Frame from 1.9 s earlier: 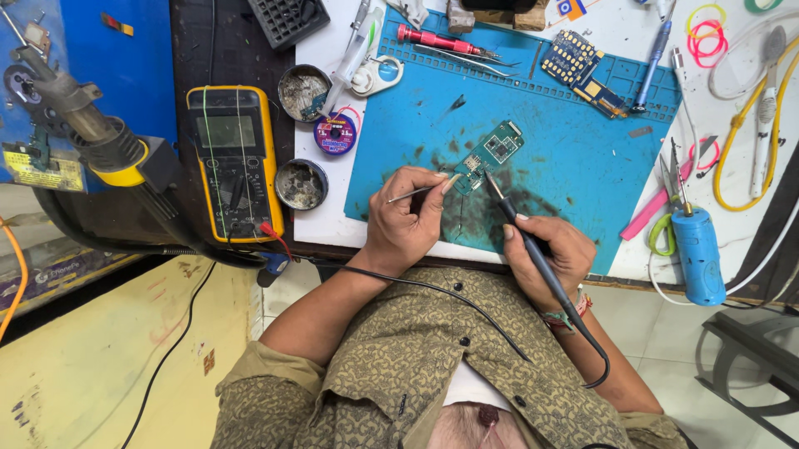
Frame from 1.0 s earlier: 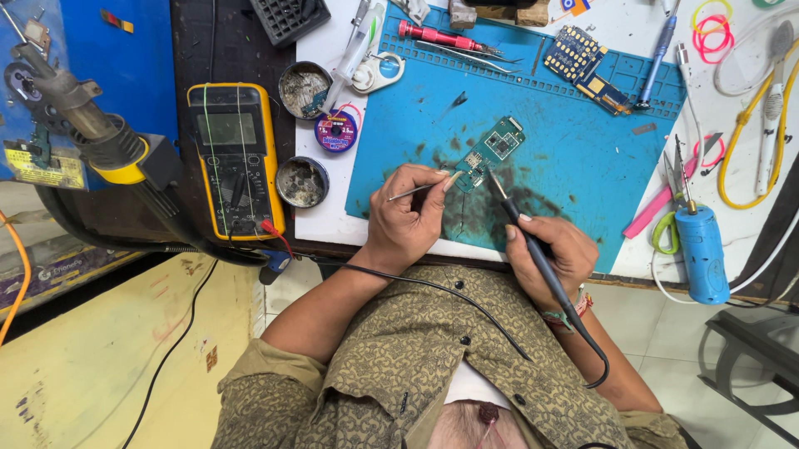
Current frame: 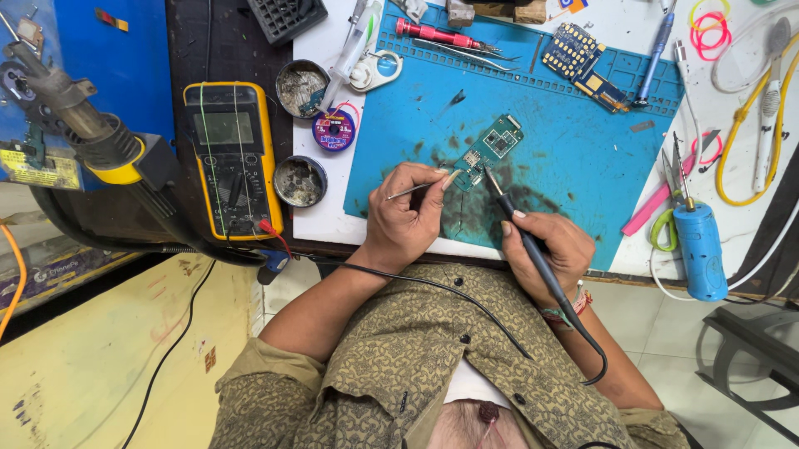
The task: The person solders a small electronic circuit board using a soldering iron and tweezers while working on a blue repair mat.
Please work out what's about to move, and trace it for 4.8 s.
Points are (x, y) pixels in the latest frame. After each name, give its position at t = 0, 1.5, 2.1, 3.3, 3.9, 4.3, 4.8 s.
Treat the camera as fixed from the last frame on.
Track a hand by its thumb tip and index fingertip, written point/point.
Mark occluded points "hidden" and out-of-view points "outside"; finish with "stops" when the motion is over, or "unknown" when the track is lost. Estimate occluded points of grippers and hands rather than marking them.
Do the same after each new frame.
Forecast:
soldering iron with dark handle: (527, 238) (527, 238) (526, 239) (510, 208) (518, 221) stops
metal tweezers: (418, 187) (417, 187) (418, 188) (445, 195) (394, 178) (400, 181) (397, 206)
left hand: (447, 181)/(437, 175) (446, 180)/(436, 175) (446, 181)/(436, 176) (460, 206)/(463, 187) (368, 164)/(398, 114) (401, 175)/(421, 126) (418, 187)/(420, 158)
right hand: (508, 223)/(519, 217) (509, 223)/(520, 216) (507, 224)/(518, 217) (481, 209)/(507, 167) (484, 211)/(513, 177) (485, 210)/(516, 176) (493, 210)/(517, 182)

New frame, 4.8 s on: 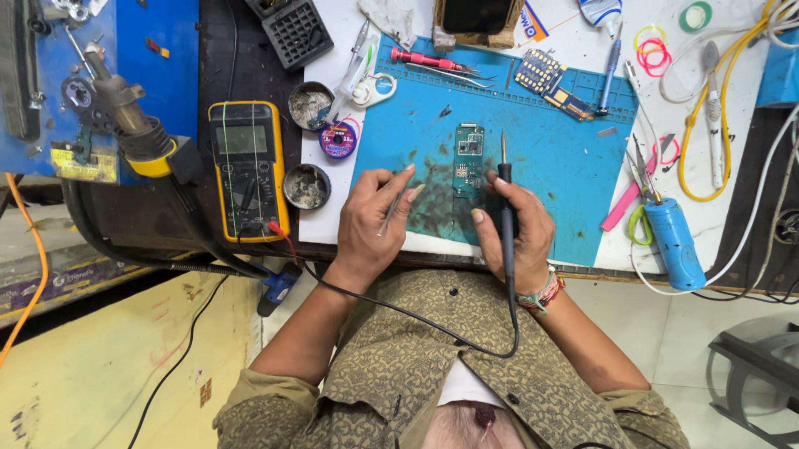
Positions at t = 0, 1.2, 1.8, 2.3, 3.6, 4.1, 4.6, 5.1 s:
soldering iron with dark handle: (507, 217) (518, 232) stops
metal tweezers: (392, 210) (430, 176) (433, 178) stops
left hand: (411, 192)/(412, 165) (458, 175)/(458, 169) stops
right hand: (481, 211)/(499, 183) (499, 213)/(507, 208) stops

